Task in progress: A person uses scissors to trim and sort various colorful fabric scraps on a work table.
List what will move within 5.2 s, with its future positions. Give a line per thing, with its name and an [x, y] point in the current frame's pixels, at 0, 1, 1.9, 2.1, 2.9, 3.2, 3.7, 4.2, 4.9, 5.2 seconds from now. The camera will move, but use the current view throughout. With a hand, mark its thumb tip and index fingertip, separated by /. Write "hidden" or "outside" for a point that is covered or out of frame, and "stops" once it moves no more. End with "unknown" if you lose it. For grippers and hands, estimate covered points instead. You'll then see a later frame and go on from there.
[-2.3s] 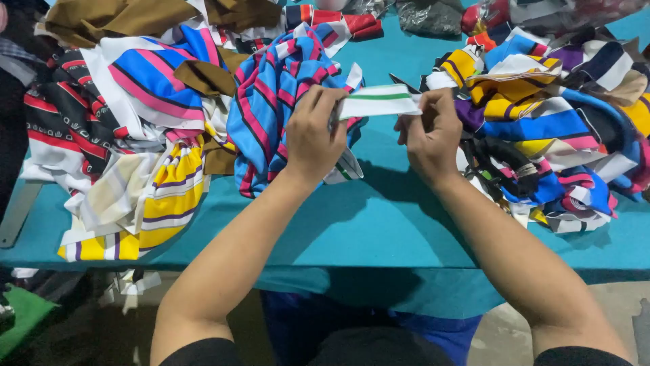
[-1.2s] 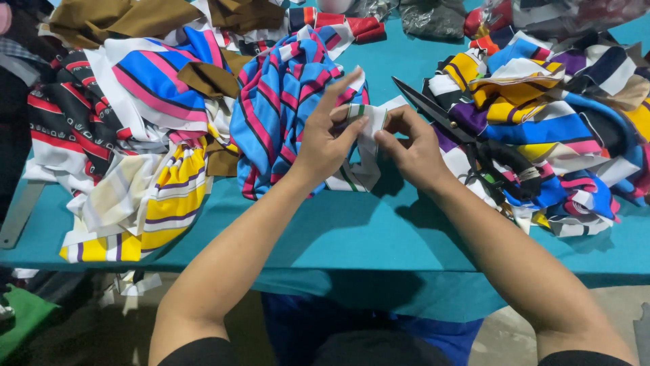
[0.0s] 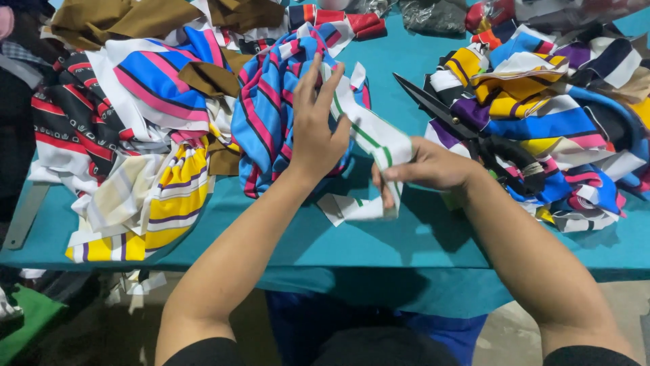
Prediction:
white fabric strip with green stripe: [384, 145] [394, 142] [368, 105] [345, 108] [397, 180] [392, 179] [397, 175] [384, 147] [380, 156] [384, 151]
left hand: [344, 112]/[342, 67] [371, 132]/[382, 126] [333, 79]/[345, 44] [291, 93]/[299, 51] [386, 171]/[391, 147] [378, 157]/[381, 146] [392, 174]/[390, 152] [377, 136]/[380, 135] [385, 142]/[377, 138] [384, 143]/[378, 139]
right hand: [391, 177]/[375, 180] [395, 157]/[377, 158] [391, 133]/[383, 136] [389, 127]/[390, 130] [381, 162]/[375, 169] [384, 154]/[382, 159] [391, 140]/[389, 143] [394, 138]/[394, 129] [385, 148]/[385, 130] [389, 141]/[392, 122]

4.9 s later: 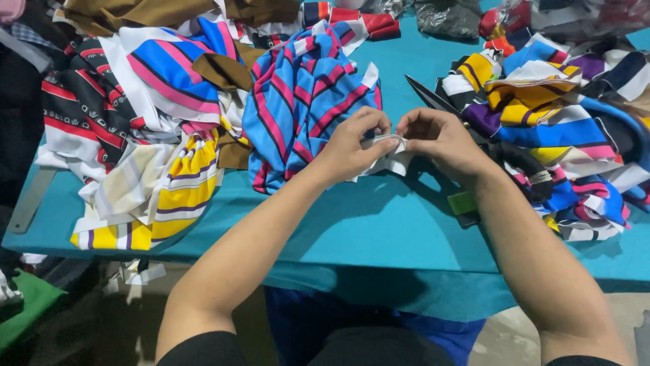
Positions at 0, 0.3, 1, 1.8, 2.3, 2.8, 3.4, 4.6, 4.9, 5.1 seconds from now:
white fabric strip with green stripe: [391, 156] [394, 151] [397, 135] [385, 151] [389, 143] [394, 129] [389, 162] [393, 166] [391, 165] [391, 161]
left hand: [397, 142]/[388, 137] [395, 143]/[390, 138] [389, 130]/[378, 127] [372, 140]/[403, 126] [394, 136]/[395, 117] [377, 142]/[371, 118] [380, 148]/[382, 135] [409, 147]/[405, 113] [412, 141]/[398, 115] [391, 149]/[402, 126]
right hand: [396, 147]/[396, 129] [401, 140]/[404, 122] [407, 121]/[409, 114] [399, 130]/[394, 130] [389, 139]/[389, 137] [432, 101]/[428, 96] [414, 160]/[413, 158] [408, 137]/[401, 144] [410, 135]/[403, 147] [410, 131]/[404, 148]

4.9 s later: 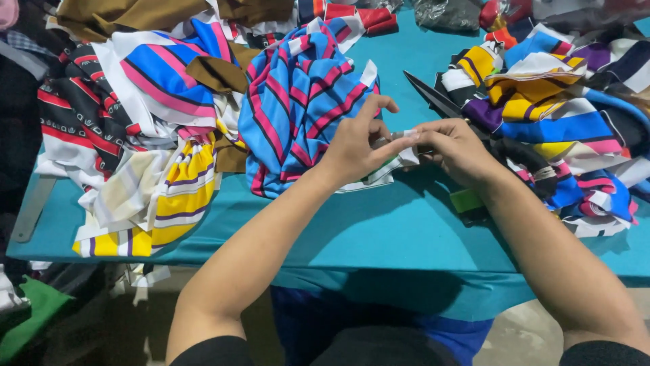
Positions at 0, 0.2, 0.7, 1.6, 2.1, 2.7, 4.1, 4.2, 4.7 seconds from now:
white fabric strip with green stripe: [391, 165] [390, 161] [396, 165] [436, 152] [418, 168] [406, 153] [368, 170] [369, 171] [379, 164]
left hand: [412, 140]/[396, 113] [390, 149]/[401, 124] [409, 147]/[401, 118] [383, 175]/[377, 173] [350, 181]/[346, 179] [343, 151]/[324, 140] [364, 152]/[365, 150] [369, 151]/[364, 151] [370, 158]/[372, 150]
right hand: [409, 134]/[402, 147] [410, 129]/[403, 146] [409, 140]/[409, 146] [499, 124]/[480, 115] [499, 144]/[491, 111] [487, 140]/[481, 141] [373, 155]/[362, 163] [378, 157]/[362, 162] [374, 171]/[369, 138]

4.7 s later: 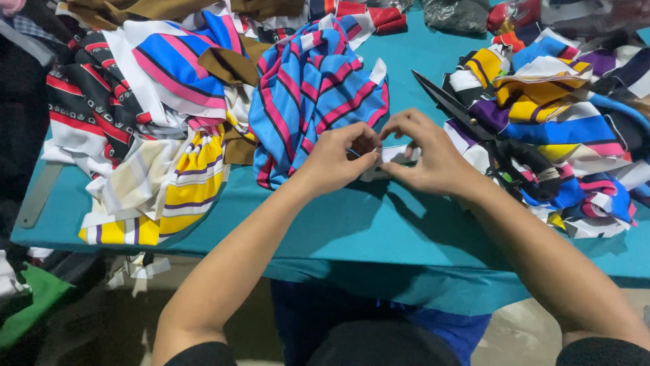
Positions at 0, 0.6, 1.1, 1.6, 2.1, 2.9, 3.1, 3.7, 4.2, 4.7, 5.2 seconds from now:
white fabric strip with green stripe: [388, 161] [404, 155] [401, 155] [410, 143] [420, 144] [392, 156] [391, 160] [397, 159] [399, 158] [412, 150] [402, 145]
left hand: [380, 154]/[382, 146] [386, 146]/[389, 139] [388, 151]/[399, 143] [383, 144]/[385, 140] [394, 161]/[403, 146] [387, 146]/[399, 140] [396, 150]/[399, 137] [391, 172]/[408, 145] [389, 158]/[407, 128] [403, 159]/[408, 128] [395, 141]/[395, 138]
right hand: [383, 167]/[379, 134] [414, 151]/[409, 148] [411, 156]/[409, 152] [431, 150]/[426, 137] [434, 132]/[435, 126] [393, 163]/[392, 160] [395, 162]/[394, 168] [404, 168]/[410, 133] [410, 155]/[403, 153] [413, 146]/[415, 122] [408, 148]/[407, 137]

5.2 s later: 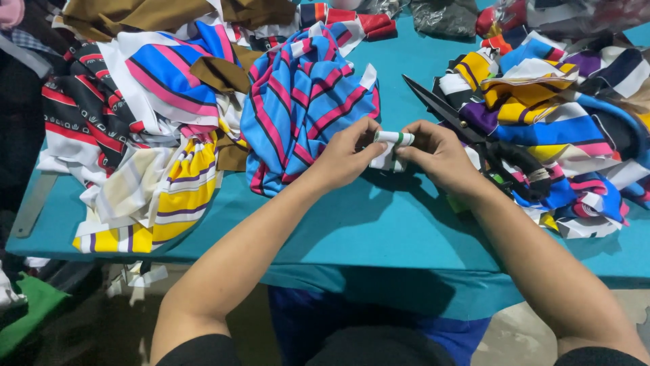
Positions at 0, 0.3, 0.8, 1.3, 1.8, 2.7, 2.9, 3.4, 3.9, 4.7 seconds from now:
white fabric strip with green stripe: [392, 148] [394, 151] [396, 158] [392, 148] [390, 149] [410, 119] [440, 93] [444, 94] [532, 56] hidden
left hand: [385, 145]/[385, 142] [386, 145]/[393, 144] [388, 155]/[394, 117] [387, 147]/[392, 132] [382, 145]/[386, 136] [407, 125]/[410, 129] [436, 92]/[441, 104] [447, 78]/[429, 112] [443, 82]/[430, 106] [440, 87]/[433, 103]
right hand: [398, 151]/[396, 140] [399, 149]/[392, 140] [399, 160]/[391, 130] [397, 150]/[395, 129] [399, 145]/[390, 133] [414, 125]/[415, 107] [442, 103]/[442, 93] [447, 98]/[444, 98] [548, 61]/[567, 59] [455, 129]/[445, 107]

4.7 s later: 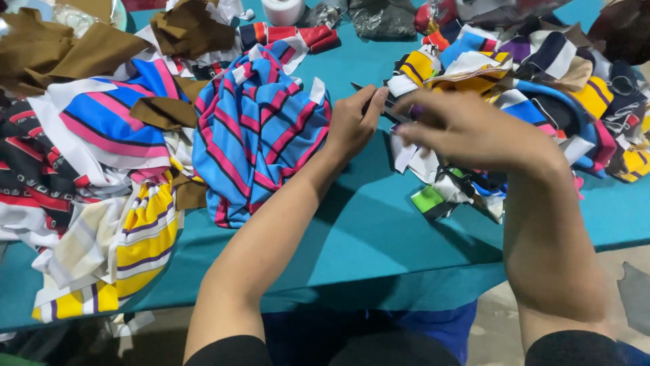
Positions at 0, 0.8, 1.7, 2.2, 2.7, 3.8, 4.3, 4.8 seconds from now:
light blue fabric with pink and black stripes: [260, 130] [262, 136] [287, 171] [301, 166] [336, 135] [323, 145] [310, 139] [316, 132]
left hand: [385, 94]/[383, 109] [340, 176]/[337, 179] [258, 104]/[281, 90] [250, 106]/[269, 90] [313, 112]/[306, 86] [285, 179]/[269, 172] [245, 99]/[229, 63] [271, 126]/[270, 119]
right hand: [401, 137]/[390, 114] [350, 142]/[333, 119] [333, 168]/[327, 116] [349, 133]/[356, 114] [407, 101]/[403, 91] [352, 161]/[354, 133] [363, 110]/[381, 71] [373, 124]/[361, 109]

